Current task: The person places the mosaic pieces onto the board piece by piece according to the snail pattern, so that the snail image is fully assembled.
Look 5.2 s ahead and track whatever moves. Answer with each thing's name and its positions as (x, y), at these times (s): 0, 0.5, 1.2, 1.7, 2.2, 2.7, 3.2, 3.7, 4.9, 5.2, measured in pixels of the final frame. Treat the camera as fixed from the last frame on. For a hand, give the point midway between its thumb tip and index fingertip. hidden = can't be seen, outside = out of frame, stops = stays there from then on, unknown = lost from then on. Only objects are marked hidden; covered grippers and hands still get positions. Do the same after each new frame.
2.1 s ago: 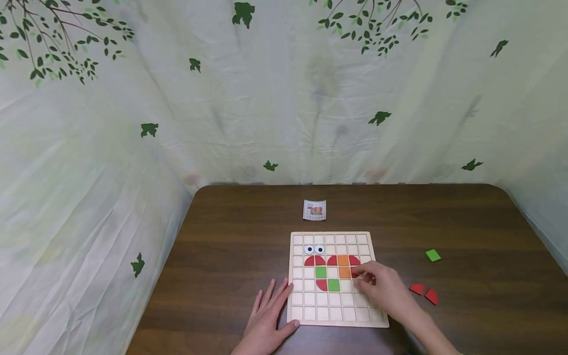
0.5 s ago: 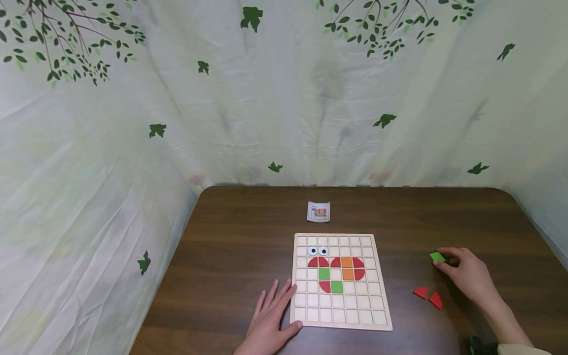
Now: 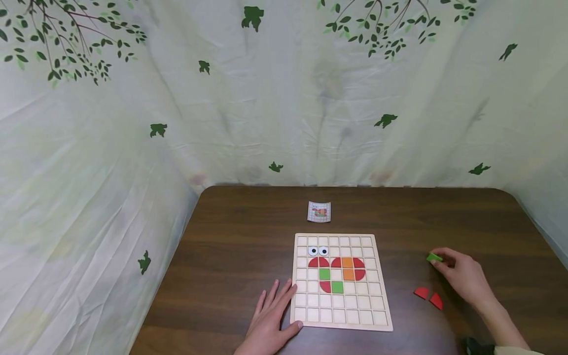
green square mosaic tile: (434, 258) (420, 262) (389, 272) (370, 280) (354, 284) (348, 285) stops
right hand: (422, 257) (409, 261) (376, 271) (359, 279) (343, 285) (338, 284) (339, 287) (352, 284) (401, 292) (403, 292)

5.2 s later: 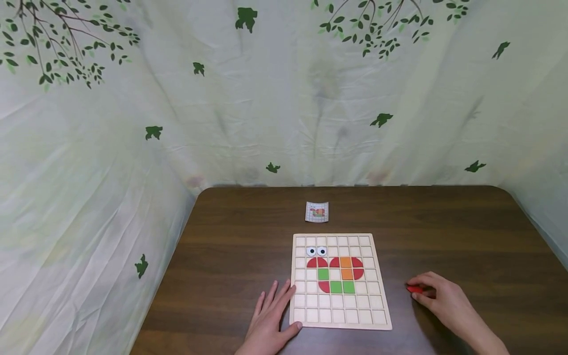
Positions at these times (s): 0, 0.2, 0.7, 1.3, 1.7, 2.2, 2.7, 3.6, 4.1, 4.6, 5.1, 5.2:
red quarter-circle mosaic tile: (415, 290) (415, 291) (413, 295) (408, 293) (390, 286) (368, 281) (360, 282) (359, 287) stops
right hand: (401, 291) (402, 292) (399, 297) (395, 297) (380, 286) (357, 283) (349, 284) (349, 288) (350, 290) (364, 292) (398, 296) (402, 298)

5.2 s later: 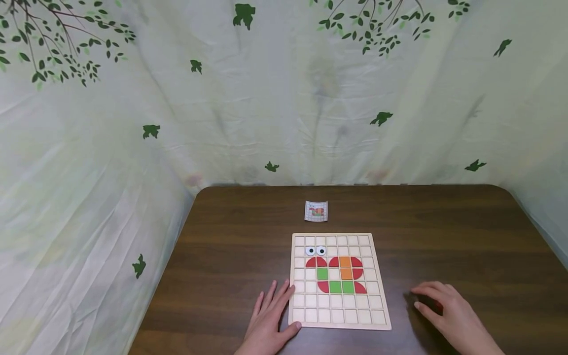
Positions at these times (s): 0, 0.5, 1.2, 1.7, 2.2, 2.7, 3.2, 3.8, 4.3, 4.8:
red quarter-circle mosaic tile: hidden hidden (440, 303) (441, 301) (435, 296) (419, 292) (397, 285) (376, 279) (354, 273) (340, 270)
right hand: (402, 298) (414, 308) (426, 304) (426, 299) (420, 298) (403, 291) (383, 285) (365, 281) (341, 275) (327, 273)

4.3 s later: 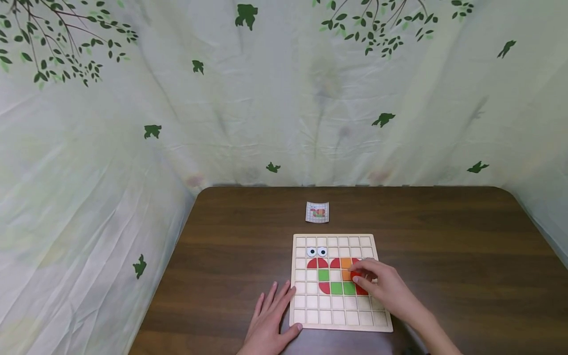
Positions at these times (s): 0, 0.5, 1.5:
red quarter-circle mosaic tile: (356, 274) (341, 272) (336, 275)
right hand: (342, 277) (328, 275) (324, 274)

